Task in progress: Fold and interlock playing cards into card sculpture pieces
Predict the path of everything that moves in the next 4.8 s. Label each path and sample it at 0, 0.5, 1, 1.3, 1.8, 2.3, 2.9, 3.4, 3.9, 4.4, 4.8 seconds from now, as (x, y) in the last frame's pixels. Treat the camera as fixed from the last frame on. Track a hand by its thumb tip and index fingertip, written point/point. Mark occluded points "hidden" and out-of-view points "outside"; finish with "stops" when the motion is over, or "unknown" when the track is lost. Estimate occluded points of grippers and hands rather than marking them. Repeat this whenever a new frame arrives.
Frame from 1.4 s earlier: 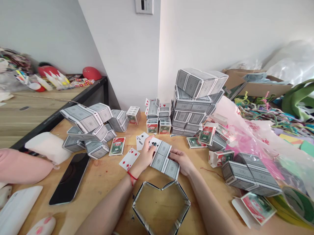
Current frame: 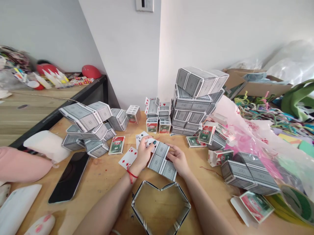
interlocked folded grey card piece: (162, 161) (163, 161) (163, 161) (163, 162) (163, 161) (164, 162) (165, 166) (164, 165) (163, 167) (162, 168) (159, 163)
left hand: (154, 144)/(152, 138) (154, 144)/(153, 139) (158, 148)/(157, 140) (158, 146)/(158, 140) (158, 147)/(158, 150) (157, 145)/(160, 149) (164, 152)/(169, 150) (162, 150)/(164, 155) (162, 148)/(158, 157) (161, 148)/(160, 153) (152, 141)/(152, 150)
right hand: (165, 153)/(165, 146) (167, 151)/(165, 146) (169, 151)/(165, 145) (169, 150)/(166, 145) (168, 150)/(166, 151) (169, 150)/(168, 151) (168, 152)/(168, 153) (168, 151)/(169, 153) (167, 152)/(167, 156) (164, 154)/(166, 158) (170, 149)/(164, 155)

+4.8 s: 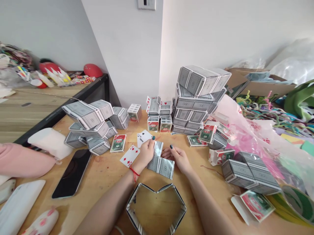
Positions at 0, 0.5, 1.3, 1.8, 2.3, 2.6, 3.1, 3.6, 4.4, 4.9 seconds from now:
interlocked folded grey card piece: (160, 161) (156, 155) (155, 154) (156, 155) (156, 156) (157, 157) (156, 157) (157, 157) (155, 153) (153, 152)
heart-shaped card frame: (156, 210) (156, 210) (156, 210) (156, 210) (156, 210) (156, 210) (156, 210) (156, 210) (158, 190) (157, 195)
left hand: (153, 139)/(153, 148) (147, 137)/(149, 142) (148, 136)/(149, 141) (147, 137)/(149, 142) (148, 137)/(150, 142) (149, 138)/(150, 142) (149, 138)/(150, 143) (149, 138)/(150, 143) (147, 137)/(148, 140) (146, 137)/(148, 140)
right hand: (171, 147)/(164, 153) (152, 189)/(148, 161) (149, 173)/(149, 155) (164, 164)/(158, 154) (176, 173)/(179, 156) (173, 161)/(178, 146) (161, 190)/(156, 162) (171, 173)/(162, 169) (176, 162)/(170, 163) (181, 151)/(184, 141)

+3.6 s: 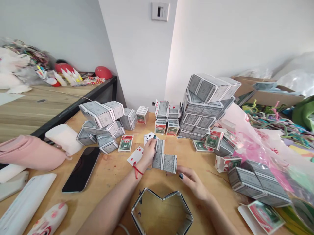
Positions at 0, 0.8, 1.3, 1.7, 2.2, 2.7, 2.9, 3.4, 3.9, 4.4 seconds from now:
interlocked folded grey card piece: (163, 159) (161, 155) (160, 154) (160, 154) (165, 157) (165, 156) (168, 149) (171, 148) stops
heart-shaped card frame: (162, 213) (166, 191) (169, 196) stops
two of spades card: (151, 136) (151, 136) (151, 136) (151, 136) (151, 136) (151, 136) (151, 136) (151, 136) (151, 136) (157, 139)
left hand: (156, 140)/(157, 144) (154, 138)/(155, 142) (153, 138)/(155, 142) (153, 138)/(154, 142) (155, 139)/(156, 143) (156, 139)/(157, 143) (159, 141)/(161, 145) (158, 143)/(160, 143) (158, 146)/(158, 141) (156, 146)/(158, 139)
right hand: (179, 175)/(169, 171) (183, 165)/(176, 166) (187, 155)/(190, 146) (187, 155)/(188, 148) (193, 156)/(189, 152) (174, 160)/(172, 157) (177, 153)/(176, 154) (183, 151)/(181, 152) stops

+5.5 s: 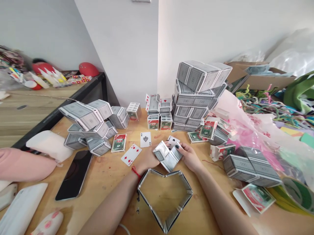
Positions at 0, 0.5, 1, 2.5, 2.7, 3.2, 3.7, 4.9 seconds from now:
interlocked folded grey card piece: (167, 155) (169, 150) (170, 150) (161, 145) stops
two of spades card: (173, 142) (179, 139) (180, 139) (183, 142) (184, 142) (183, 142) (184, 141) (186, 141)
left hand: (165, 156)/(172, 147) (158, 149)/(163, 138) (164, 146)/(164, 139) (159, 141)/(157, 135) (162, 146)/(158, 134) (165, 149)/(165, 141) stops
right hand: (178, 147)/(176, 147) (180, 143)/(179, 141) (187, 143)/(183, 142) (182, 146)/(179, 148) (183, 146)/(180, 147) (183, 146)/(181, 150) stops

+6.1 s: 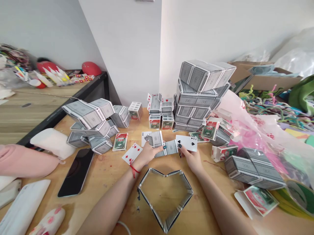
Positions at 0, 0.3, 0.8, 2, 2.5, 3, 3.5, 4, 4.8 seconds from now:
right hand: (180, 147)/(181, 153) (180, 146)/(182, 148) (181, 148)/(182, 154) (181, 147)/(180, 150) (182, 146)/(182, 147) (183, 146)/(181, 147) (182, 147)/(180, 149) (179, 148)/(181, 150) (180, 148)/(181, 146)

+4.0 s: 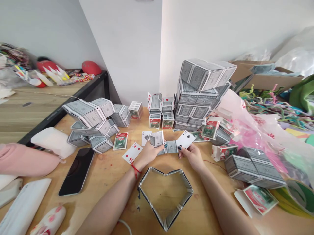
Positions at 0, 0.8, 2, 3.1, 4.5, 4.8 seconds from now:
two of spades card: (185, 140) (184, 139) (186, 141) (181, 146) stops
left hand: (165, 146)/(166, 141) (165, 146)/(165, 142) (165, 145)/(164, 140) (165, 146)/(165, 140) (166, 145)/(161, 135) (165, 145)/(162, 135)
right hand: (179, 148)/(181, 150) (181, 147)/(181, 145) (181, 147)/(183, 147) (180, 148)/(183, 142) (179, 149)/(183, 145) (179, 148)/(182, 145)

